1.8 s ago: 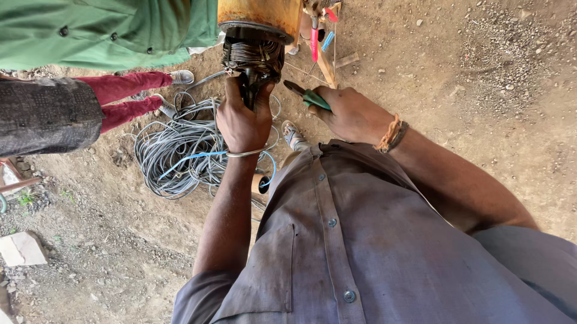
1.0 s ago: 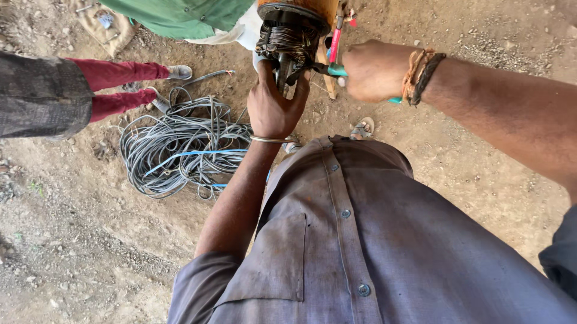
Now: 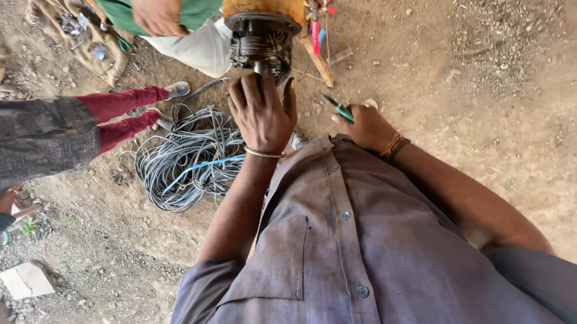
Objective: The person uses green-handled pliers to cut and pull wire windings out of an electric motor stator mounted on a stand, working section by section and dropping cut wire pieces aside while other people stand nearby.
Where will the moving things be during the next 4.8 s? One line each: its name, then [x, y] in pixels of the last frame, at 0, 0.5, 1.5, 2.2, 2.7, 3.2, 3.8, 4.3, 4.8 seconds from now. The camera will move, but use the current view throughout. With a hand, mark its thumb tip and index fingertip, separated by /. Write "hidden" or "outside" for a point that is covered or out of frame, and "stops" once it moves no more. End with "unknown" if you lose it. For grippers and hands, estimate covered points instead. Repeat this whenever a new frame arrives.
green-handled cutting pliers: [343, 112] [321, 89] [319, 86] [336, 94] [378, 114] [386, 126] [398, 119] [353, 121] [288, 120]
dark twisted bundle of motor lead wires: [279, 76] [279, 73] [274, 78] [276, 86] [278, 96] [289, 104] [287, 92] [285, 107] hidden
left hand: [290, 81]/[265, 67] [288, 80]/[275, 85] [281, 86]/[272, 91] [285, 98]/[272, 100] [285, 109]/[272, 112] [294, 112]/[287, 114] [292, 107]/[289, 111] [289, 123]/[289, 135] [299, 134]/[305, 126]
right hand: [334, 118]/[347, 120] [314, 98]/[324, 93] [321, 100]/[333, 100] [340, 105]/[348, 110] [374, 124]/[382, 122] [383, 134]/[385, 124] [401, 125]/[397, 121] [351, 131]/[347, 133] [287, 118]/[278, 129]

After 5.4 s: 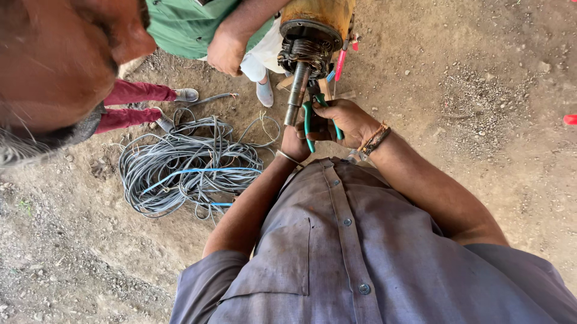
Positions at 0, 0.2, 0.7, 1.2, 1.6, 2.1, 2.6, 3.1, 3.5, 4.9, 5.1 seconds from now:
green-handled cutting pliers: [316, 110] [315, 106] [309, 104] [311, 105] [315, 103] [319, 103] [322, 107] [318, 107] [319, 104] [380, 151] [377, 156]
left hand: [315, 134]/[316, 127] [313, 131]/[319, 126] [307, 117]/[314, 114] [318, 132]/[317, 124] [310, 140]/[307, 136] [316, 134]/[315, 128] [315, 126]/[316, 121] [316, 125]/[324, 112] [315, 109]/[317, 106] [295, 95]/[288, 89] [292, 94]/[287, 91]
right hand: [317, 104]/[305, 110] [313, 103]/[303, 110] [303, 111]/[298, 114] [300, 108]/[294, 115] [308, 106]/[304, 113] [310, 105]/[310, 115] [317, 102]/[315, 120] [315, 109]/[308, 111] [314, 105]/[307, 109] [370, 153]/[378, 164] [367, 159]/[376, 170]

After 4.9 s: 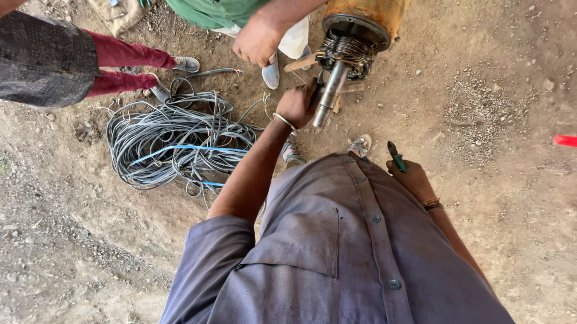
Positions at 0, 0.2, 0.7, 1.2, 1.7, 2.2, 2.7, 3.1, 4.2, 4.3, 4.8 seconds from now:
green-handled cutting pliers: [398, 160] [394, 165] [331, 137] [300, 123] [298, 99] [306, 98] [305, 104] [302, 100] [362, 173] [361, 170] [358, 154]
dark twisted bundle of motor lead wires: [317, 88] [318, 88] [318, 90] [321, 85] hidden hidden hidden hidden [292, 95] [287, 95] [289, 91]
left hand: [323, 94]/[316, 86] [320, 92]/[314, 87] [319, 99]/[314, 89] [315, 104]/[316, 85] [321, 114]/[326, 96] [316, 111]/[326, 97] [317, 108]/[326, 99] [316, 103]/[317, 99] [288, 110]/[283, 106] [285, 109]/[281, 107] [281, 103]/[279, 111]
right hand: [388, 162]/[393, 172] [384, 167]/[389, 178] [331, 134]/[322, 139] [298, 124]/[289, 121] [301, 104]/[290, 94] [314, 100]/[299, 89] [313, 100]/[297, 98] [306, 93]/[297, 99] [356, 168]/[349, 173] [358, 164]/[349, 168] [352, 151]/[345, 154]

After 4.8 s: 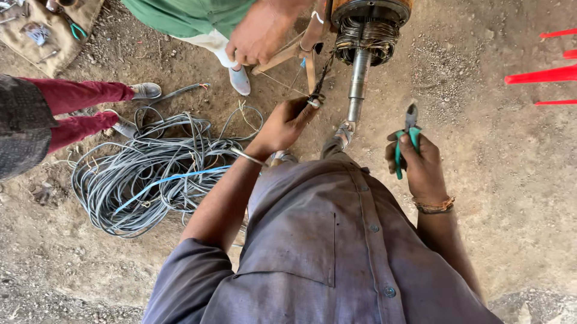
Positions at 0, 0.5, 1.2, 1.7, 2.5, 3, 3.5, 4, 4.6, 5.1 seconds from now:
green-handled cutting pliers: [408, 137] [370, 97] [334, 108] [407, 135] [444, 137] [470, 146] [478, 147] [409, 114] [367, 112] [391, 120]
dark twisted bundle of motor lead wires: [318, 90] [313, 91] [298, 76] [294, 97] [299, 92] stops
left hand: [317, 105]/[310, 114] [312, 104]/[305, 102] [290, 85]/[278, 93] [252, 84]/[270, 93] [411, 167]/[398, 160] [448, 185]/[438, 182] [469, 178]/[459, 174] [394, 148]/[382, 164] [321, 136]/[316, 148] [310, 131]/[306, 131]
right hand: [403, 136]/[391, 141] [364, 102]/[354, 110] [328, 122]/[319, 114] [408, 127]/[392, 134] [431, 147]/[423, 127] [478, 152]/[462, 153] [471, 173]/[456, 151] [423, 135]/[399, 122] [370, 116]/[354, 108] [393, 134]/[376, 114]

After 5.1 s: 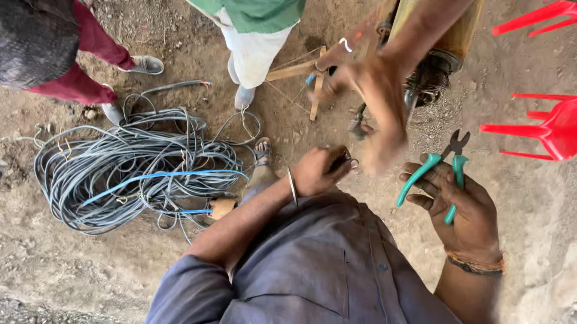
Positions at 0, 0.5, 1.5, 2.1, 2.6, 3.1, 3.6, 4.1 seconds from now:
green-handled cutting pliers: [444, 167] [402, 163] [373, 117] [374, 117] [373, 115] [378, 111] stops
dark twisted bundle of motor lead wires: [359, 121] [363, 118] [326, 96] [327, 101] [347, 113] [337, 106] stops
left hand: [353, 161]/[345, 159] [373, 125]/[369, 105] [331, 92]/[340, 92] [332, 100]/[338, 97] [348, 107]/[360, 129] [359, 120]/[366, 140] [357, 121]/[359, 139] [367, 120]/[371, 137]
right hand: [448, 181]/[426, 157] [412, 175]/[392, 164] [376, 115]/[371, 117] [376, 118]/[365, 120] [375, 119]/[365, 120] [378, 113]/[367, 117] [360, 119]/[356, 123] [372, 116]/[366, 118]

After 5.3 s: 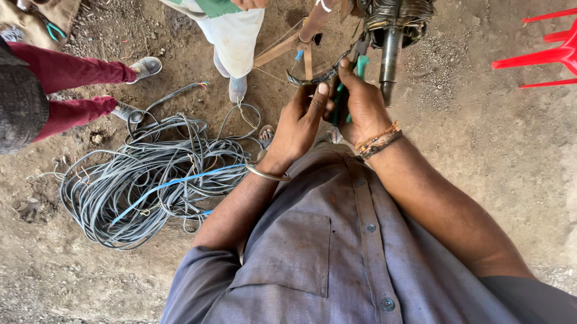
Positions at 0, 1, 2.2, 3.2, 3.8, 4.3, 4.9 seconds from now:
green-handled cutting pliers: [355, 72] [353, 87] [360, 62] [361, 68] [363, 117] [397, 117] [446, 108]
dark twisted bundle of motor lead wires: [323, 77] [322, 78] [322, 78] [324, 76] [344, 63] [341, 68] [354, 83]
left hand: [324, 87]/[327, 93] [335, 104]/[337, 105] [347, 81]/[351, 69] [309, 81]/[317, 86] [353, 59]/[353, 69] [354, 73]/[346, 83] [369, 85]/[360, 98]
right hand: [345, 58]/[337, 84] [343, 82]/[341, 112] [353, 66]/[347, 78] [350, 55]/[344, 82] [353, 119]/[347, 129] [393, 119]/[376, 124] [443, 101]/[415, 109]

